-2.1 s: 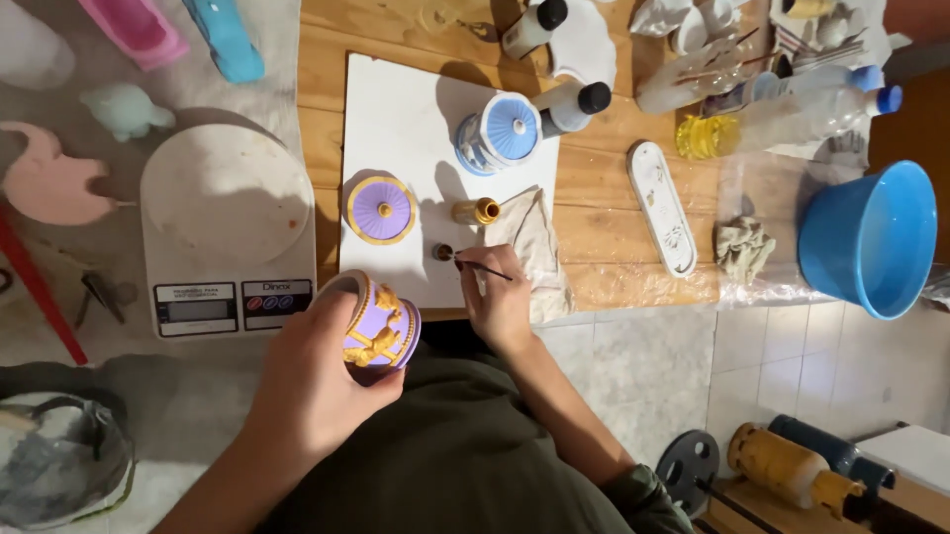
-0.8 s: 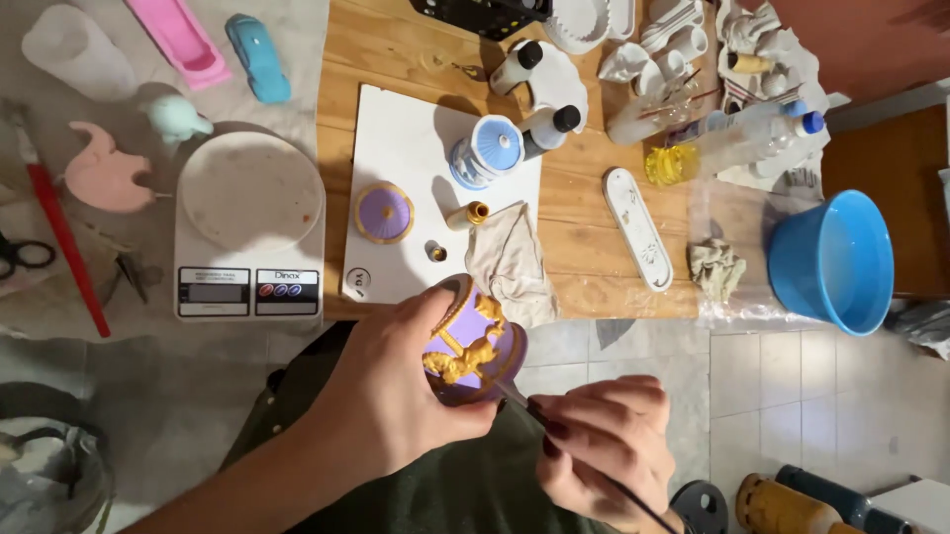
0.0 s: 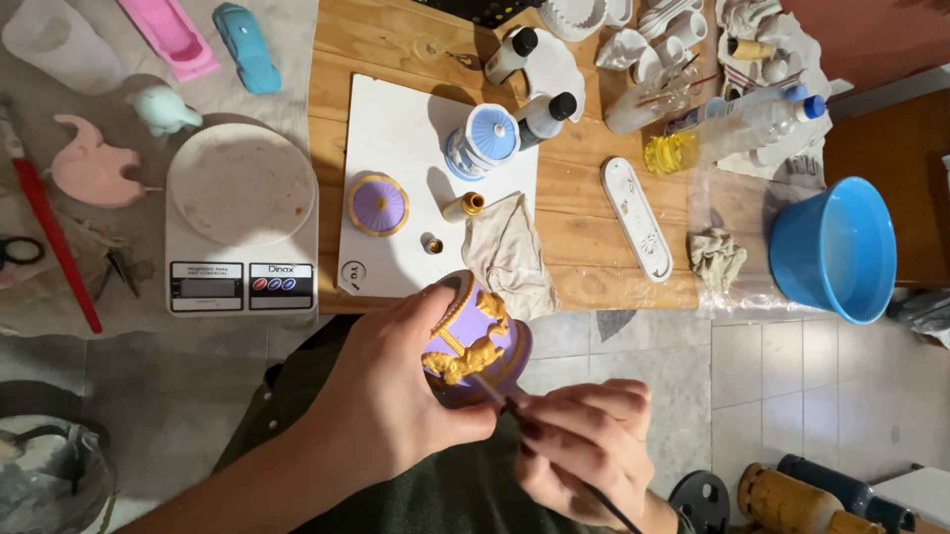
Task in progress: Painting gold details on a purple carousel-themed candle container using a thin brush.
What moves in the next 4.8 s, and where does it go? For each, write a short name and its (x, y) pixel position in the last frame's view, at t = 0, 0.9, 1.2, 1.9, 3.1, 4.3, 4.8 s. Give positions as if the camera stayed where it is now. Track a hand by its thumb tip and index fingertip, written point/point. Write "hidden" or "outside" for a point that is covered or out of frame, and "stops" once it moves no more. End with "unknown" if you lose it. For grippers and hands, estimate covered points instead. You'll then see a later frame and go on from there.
thin black paintbrush: (561, 458) (579, 453) (582, 455) (586, 458) (598, 454) (611, 453) (612, 455)
right hand: (521, 424)/(542, 422) (525, 424)/(546, 421) (533, 419)/(552, 418) (541, 420)/(560, 420) (548, 417)/(566, 415) (580, 438)/(585, 421) (571, 440)/(591, 422)

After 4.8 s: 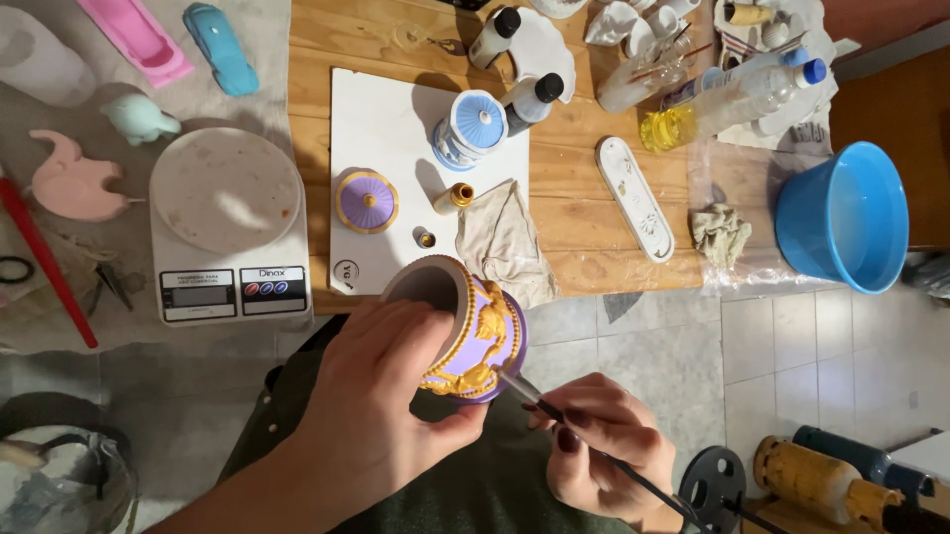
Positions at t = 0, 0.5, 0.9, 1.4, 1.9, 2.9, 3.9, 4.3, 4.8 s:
purple and gold carousel candle container: (462, 329) (461, 332) (458, 331) (451, 326) (334, 302) (376, 279) (445, 275) stops
thin black paintbrush: (603, 448) (596, 450) (592, 453) (669, 434) (473, 261) (564, 258) (694, 448) (695, 447) (682, 450)
left hand: (472, 406)/(455, 328) (476, 403)/(450, 324) (476, 401)/(448, 329) (475, 393)/(444, 294) (329, 321)/(335, 285) (339, 313)/(351, 284) (422, 367)/(412, 285) (422, 372)/(410, 290) (416, 371)/(404, 291)
right hand: (561, 435)/(579, 416) (557, 433)/(570, 414) (552, 427)/(567, 413) (622, 405)/(637, 392) (456, 263)/(451, 256) (538, 261)/(534, 245) (659, 423)/(690, 441) (655, 432)/(684, 445) (648, 423)/(680, 444)

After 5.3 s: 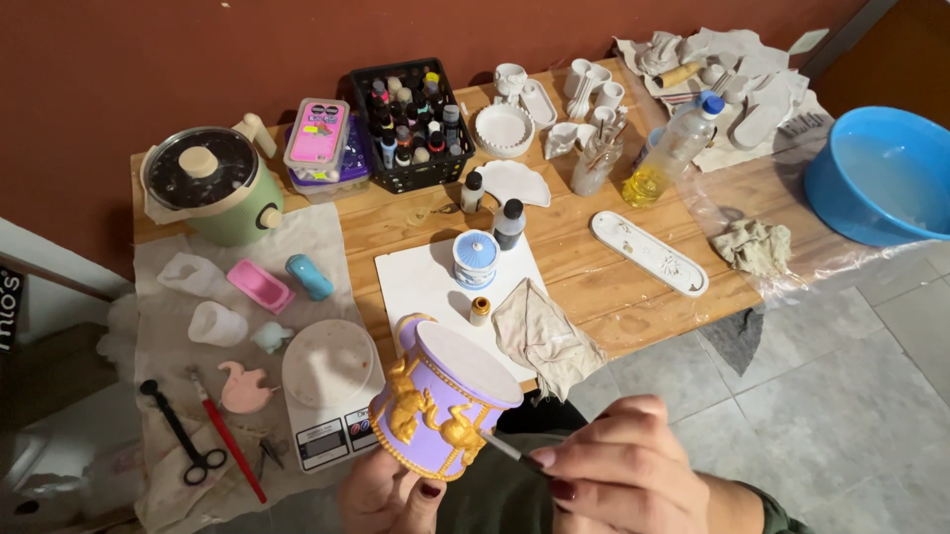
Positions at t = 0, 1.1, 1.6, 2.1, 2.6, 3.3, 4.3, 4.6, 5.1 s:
purple and gold carousel candle container: (444, 402) (424, 397) (400, 395) (405, 386) (409, 385) (416, 420) stops
thin black paintbrush: (582, 487) (631, 477) (511, 369) (498, 364) (562, 342) (530, 519) outside outside outside
left hand: (432, 479)/(422, 422) (429, 460)/(422, 430) (406, 454)/(394, 417) (410, 438)/(408, 403) (407, 437)/(411, 396) (425, 497)/(424, 454) (426, 505)/(419, 459) (424, 506)/(423, 459) (429, 503)/(429, 463)
right hand: (559, 469)/(577, 474) (576, 446)/(586, 445) (501, 374)/(494, 368) (490, 369)/(486, 362) (542, 351)/(544, 345) (495, 505)/(503, 492) (499, 517)/(504, 509) (495, 527)/(502, 517) outside/(507, 520)

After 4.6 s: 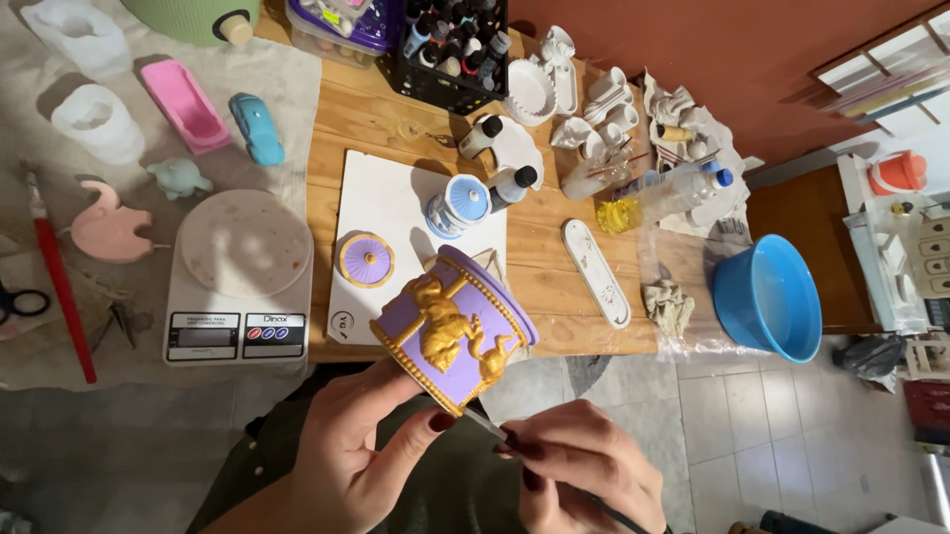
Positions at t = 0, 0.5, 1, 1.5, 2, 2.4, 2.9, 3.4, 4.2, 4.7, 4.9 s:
purple and gold carousel candle container: (453, 329) (452, 331) (451, 330) (450, 330) (461, 335) (465, 340) (468, 343) (466, 343) (447, 330) (445, 328) (443, 322)
thin black paintbrush: (561, 478) (564, 474) (571, 470) (575, 458) (619, 419) (618, 353) (613, 358) (611, 361) (619, 439) (622, 434) (626, 424)
left hand: (443, 412)/(450, 365) (443, 412)/(449, 372) (442, 413)/(447, 372) (439, 414)/(445, 369) (431, 398)/(460, 361) (434, 386)/(461, 361) (435, 387)/(461, 374) (434, 387)/(461, 350) (430, 379)/(453, 335) stops
right hand: (526, 452)/(539, 445) (525, 461)/(542, 448) (530, 448)/(543, 438) (540, 434)/(550, 424) (597, 422)/(592, 397) (569, 356)/(550, 373) (553, 356)/(533, 370) (549, 359)/(531, 369) (550, 383)/(539, 388) (556, 382)/(547, 390) (561, 381)/(553, 383)

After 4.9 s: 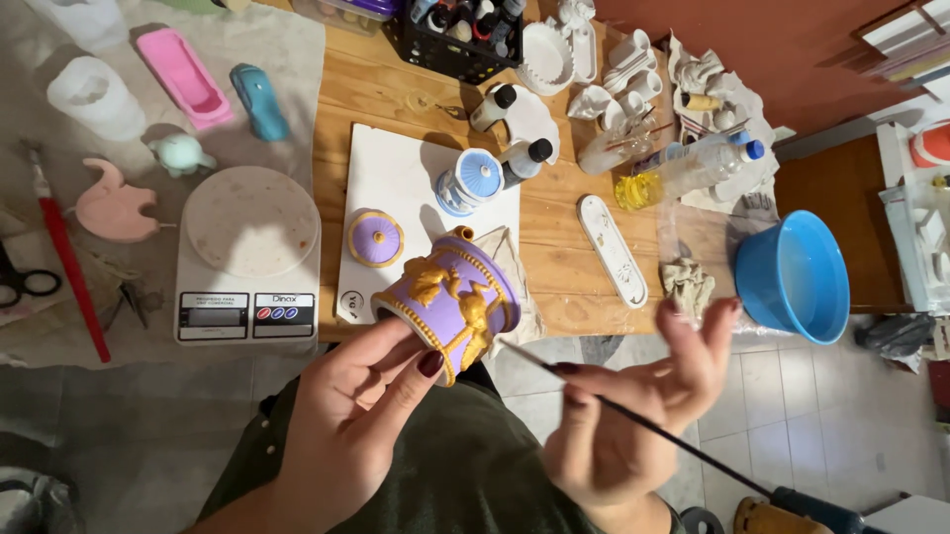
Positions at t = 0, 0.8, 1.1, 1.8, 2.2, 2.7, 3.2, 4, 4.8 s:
purple and gold carousel candle container: (448, 307) (353, 291) (357, 287) (391, 302) (426, 330) stops
thin black paintbrush: (638, 420) (460, 283) (447, 278) (598, 310) (564, 441) (545, 455) (552, 456) (556, 455) (542, 466)
left hand: (429, 363)/(454, 318) (315, 321)/(324, 293) (327, 314)/(335, 284) (367, 340)/(383, 307) (417, 394)/(428, 344) (420, 408)/(426, 352) stops
right hand: (571, 374)/(561, 373) (444, 283)/(444, 282) (435, 280)/(435, 278) (567, 315)/(562, 298) (520, 427)/(544, 412) (503, 431)/(528, 427) (499, 438)/(526, 426) (503, 432)/(527, 425) (492, 439)/(517, 436)

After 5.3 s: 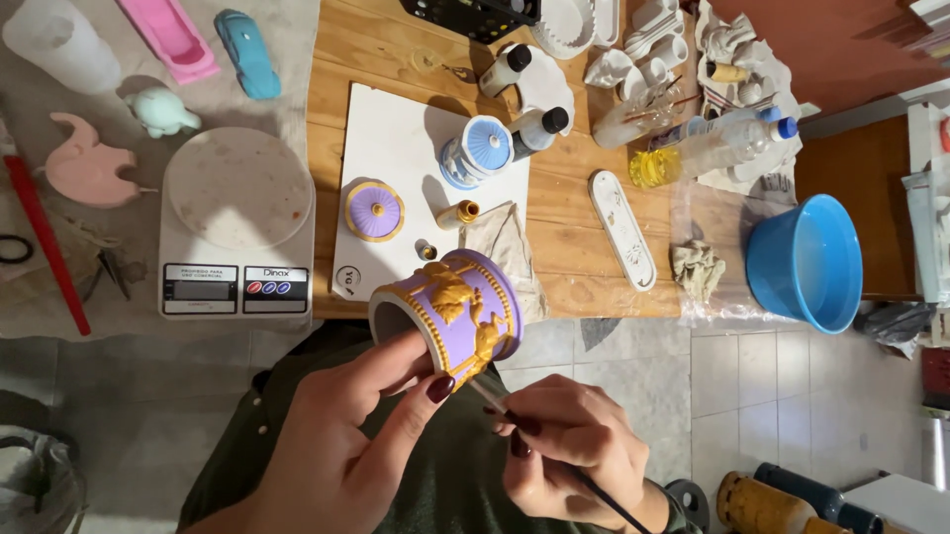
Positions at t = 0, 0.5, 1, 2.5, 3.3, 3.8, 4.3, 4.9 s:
purple and gold carousel candle container: (447, 316) (441, 311) (358, 287) (430, 325) (428, 323) (441, 331) (449, 338) (448, 338)
thin black paintbrush: (561, 461) (608, 445) (474, 260) (572, 413) (570, 425) (567, 422) (584, 407) (573, 431)
left hand: (433, 384)/(450, 340) (425, 373)/(441, 334) (330, 292)/(346, 275) (404, 338)/(421, 338) (415, 341)/(430, 323) (409, 344)/(430, 338) stops
right hand: (508, 432)/(537, 432) (571, 401)/(588, 397) (448, 260)/(451, 258) (507, 377)/(520, 374) (495, 386)/(507, 384) (500, 385)/(514, 386) (511, 382)/(524, 380) (504, 392)/(518, 395)

